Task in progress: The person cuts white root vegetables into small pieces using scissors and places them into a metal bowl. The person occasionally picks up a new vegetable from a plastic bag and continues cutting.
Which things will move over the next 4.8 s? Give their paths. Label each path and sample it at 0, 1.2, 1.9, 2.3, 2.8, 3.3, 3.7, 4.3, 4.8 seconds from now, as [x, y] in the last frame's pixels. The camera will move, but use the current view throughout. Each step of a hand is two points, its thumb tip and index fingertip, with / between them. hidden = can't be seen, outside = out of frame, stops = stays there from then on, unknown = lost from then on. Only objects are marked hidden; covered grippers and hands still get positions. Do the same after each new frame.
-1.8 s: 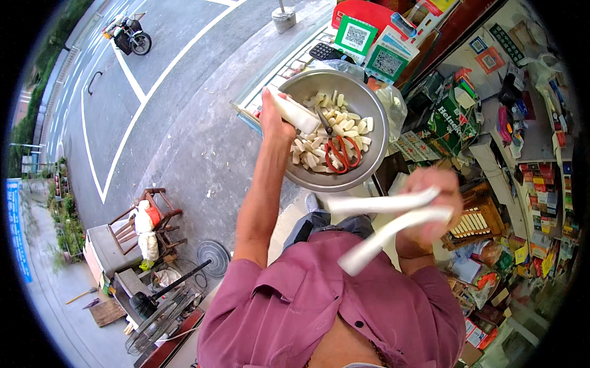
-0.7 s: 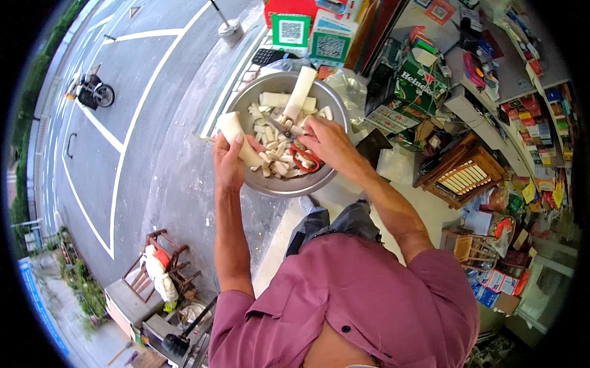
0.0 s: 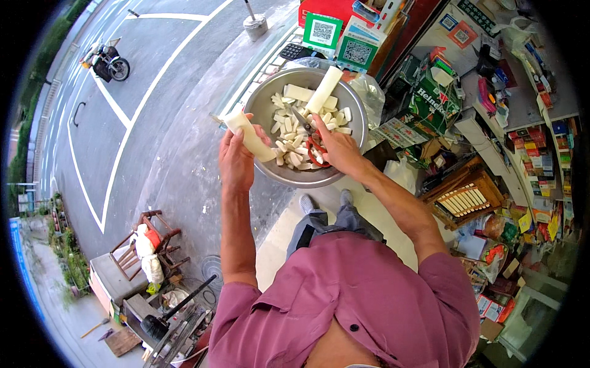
red-handled scissors: [312, 140] [372, 167] [375, 167] [376, 168] [374, 169] [373, 165] [370, 168] [380, 168] [376, 178]
white root vegetable strip: [249, 136] [329, 178] [331, 173] [332, 175] [333, 175] [328, 178] [325, 178] [334, 175] [339, 184]
left hand: [239, 127]/[251, 115] [335, 163]/[338, 164] [340, 167]/[341, 172] [343, 170]/[343, 172] [346, 172]/[347, 171] [342, 170]/[340, 162] [339, 169]/[338, 160] [333, 164]/[341, 164] [345, 178]/[348, 179]
right hand: [326, 151]/[317, 118] [369, 174]/[359, 161] [373, 178]/[362, 167] [373, 180]/[362, 172] [369, 174]/[357, 159] [372, 178]/[357, 162] [366, 177]/[356, 161] [376, 179]/[363, 164] [373, 189]/[361, 172]

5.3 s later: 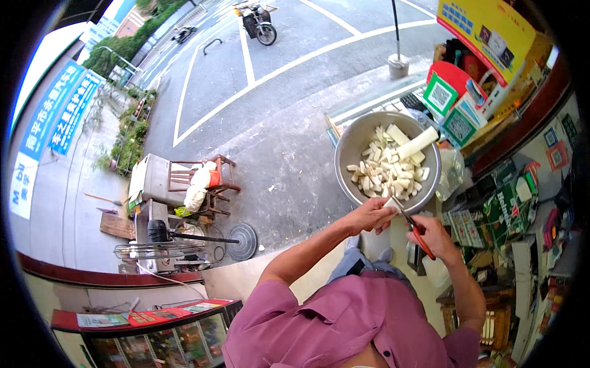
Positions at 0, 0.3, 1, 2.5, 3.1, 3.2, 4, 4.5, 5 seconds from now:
white root vegetable strip: [390, 207] [392, 204] [392, 202] [387, 200] [388, 199] [388, 199] [384, 193] [393, 201] [389, 196]
left hand: [395, 209]/[395, 218] [397, 206]/[395, 214] [395, 211]/[391, 216] [391, 212]/[391, 214] [393, 212]/[396, 211] [391, 212]/[393, 211] [386, 199]/[388, 183] [395, 204]/[391, 194] [384, 197]/[382, 183]
right hand: [410, 238]/[408, 223] [410, 231]/[409, 218] [411, 232]/[411, 221] [405, 233]/[406, 217] [407, 232]/[408, 213] [407, 226]/[410, 209] [407, 234]/[408, 222] [396, 236]/[399, 217] [399, 233]/[398, 229]

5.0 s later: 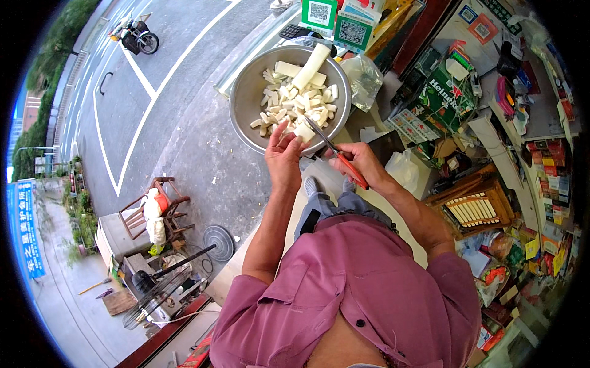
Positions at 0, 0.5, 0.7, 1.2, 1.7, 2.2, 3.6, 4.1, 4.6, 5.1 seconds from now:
red-handled scissors: [337, 154] [332, 156] [330, 154] [330, 153] [328, 152] [328, 156] [330, 145] [315, 153] [318, 157] [317, 162]
white root vegetable strip: [311, 67] [311, 67] [311, 67] [311, 67] [311, 67] [311, 67] [273, 96] [270, 137] [273, 143] [292, 140]
left hand: [297, 135]/[289, 123] [296, 138]/[292, 131] [293, 137]/[289, 130] [296, 135]/[293, 128] [298, 132]/[296, 124] [305, 128]/[302, 124] [278, 86]/[290, 89] [275, 132]/[282, 137] [281, 136]/[286, 143] [289, 146]/[298, 143]
right hand: [331, 163]/[329, 159] [326, 168]/[324, 161] [327, 166]/[326, 163] [327, 168]/[326, 162] [324, 163]/[324, 161] [321, 166]/[323, 157] [322, 158]/[326, 137] [308, 165]/[306, 148] [312, 170]/[309, 157] [309, 174]/[311, 172]

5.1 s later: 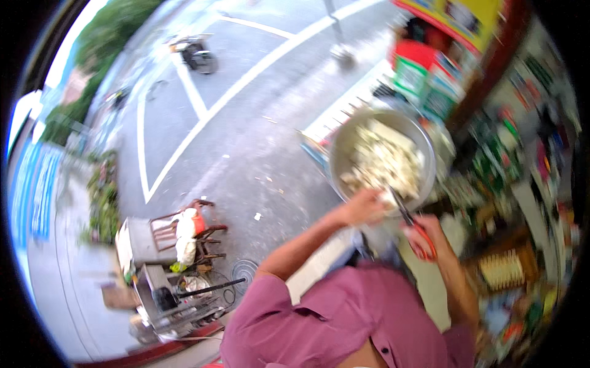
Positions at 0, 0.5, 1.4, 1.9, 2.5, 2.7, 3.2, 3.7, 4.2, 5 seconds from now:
red-handled scissors: [410, 223] [413, 216] [409, 216] [410, 218] [408, 215] [411, 216] [414, 214] [421, 216] [416, 221] [413, 225]
left hand: [384, 205]/[389, 203] [389, 198]/[387, 205] [386, 207]/[385, 209] [387, 208]/[389, 210] [392, 211]/[396, 208] [392, 207]/[396, 199] [391, 201]/[394, 198] [389, 193]/[395, 194] [398, 206]/[399, 208] [394, 210]/[393, 211]
right hand: [404, 232]/[402, 231] [408, 231]/[404, 221] [406, 231]/[405, 221] [406, 231]/[405, 219] [408, 222]/[409, 208] [410, 228]/[407, 213] [412, 224]/[411, 210] [416, 228]/[413, 212] [412, 230]/[409, 210] [407, 231]/[407, 217]

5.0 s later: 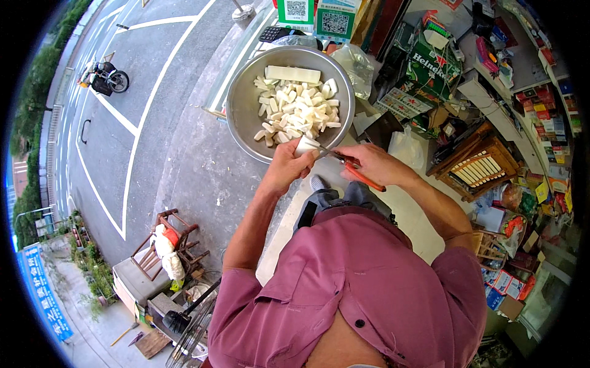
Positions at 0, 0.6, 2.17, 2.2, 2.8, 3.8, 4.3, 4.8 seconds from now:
red-handled scissors: [346, 162] [345, 159] [344, 155] [343, 155] [340, 155] [342, 155] [339, 152] [339, 159]
white root vegetable strip: [306, 148] [307, 146] [303, 143] [304, 143] [309, 144] [309, 136] [303, 134] [308, 139]
left hand: [316, 153]/[316, 155] [317, 156]/[317, 155] [316, 153]/[317, 152] [317, 153]/[318, 153] [322, 154]/[323, 152] [313, 140]/[302, 126] [298, 140]/[290, 129] [304, 142]/[298, 135]
right hand: [341, 171]/[335, 155] [345, 171]/[335, 154] [346, 164]/[336, 142] [345, 161]/[336, 140] [346, 160]/[337, 141] [337, 168]/[333, 152] [334, 166]/[336, 162] [332, 170]/[331, 162]

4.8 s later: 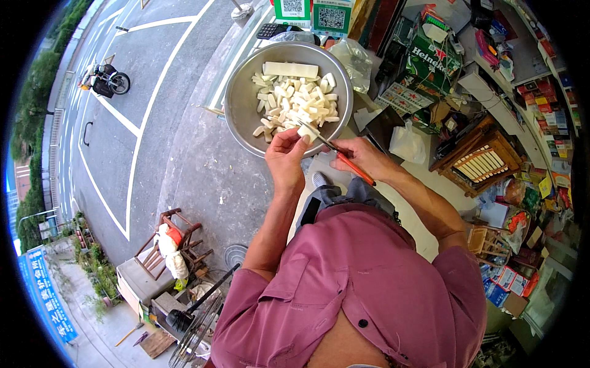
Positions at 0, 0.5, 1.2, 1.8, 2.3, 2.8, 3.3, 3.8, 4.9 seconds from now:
red-handled scissors: [338, 153] [338, 154] [338, 155] [338, 158] [339, 143] [345, 135] [348, 132] [356, 118] [349, 132]
white root vegetable strip: [290, 70] [290, 70] [290, 70] [290, 70] [290, 70] [300, 73] [292, 67] [281, 104] [302, 140]
left hand: [303, 137]/[297, 130] [304, 135]/[299, 126] [306, 132]/[301, 127] [307, 130]/[302, 124] [296, 121]/[293, 118] [292, 76]/[297, 65] [285, 72]/[282, 63] [283, 87]/[295, 93] [309, 129]/[316, 135]
right hand: [331, 164]/[331, 156] [331, 164]/[329, 153] [332, 166]/[330, 161] [328, 166]/[329, 156] [329, 154]/[335, 154] [337, 144]/[346, 138] [342, 144]/[350, 139] [343, 126]/[342, 112] [351, 152]/[339, 139]

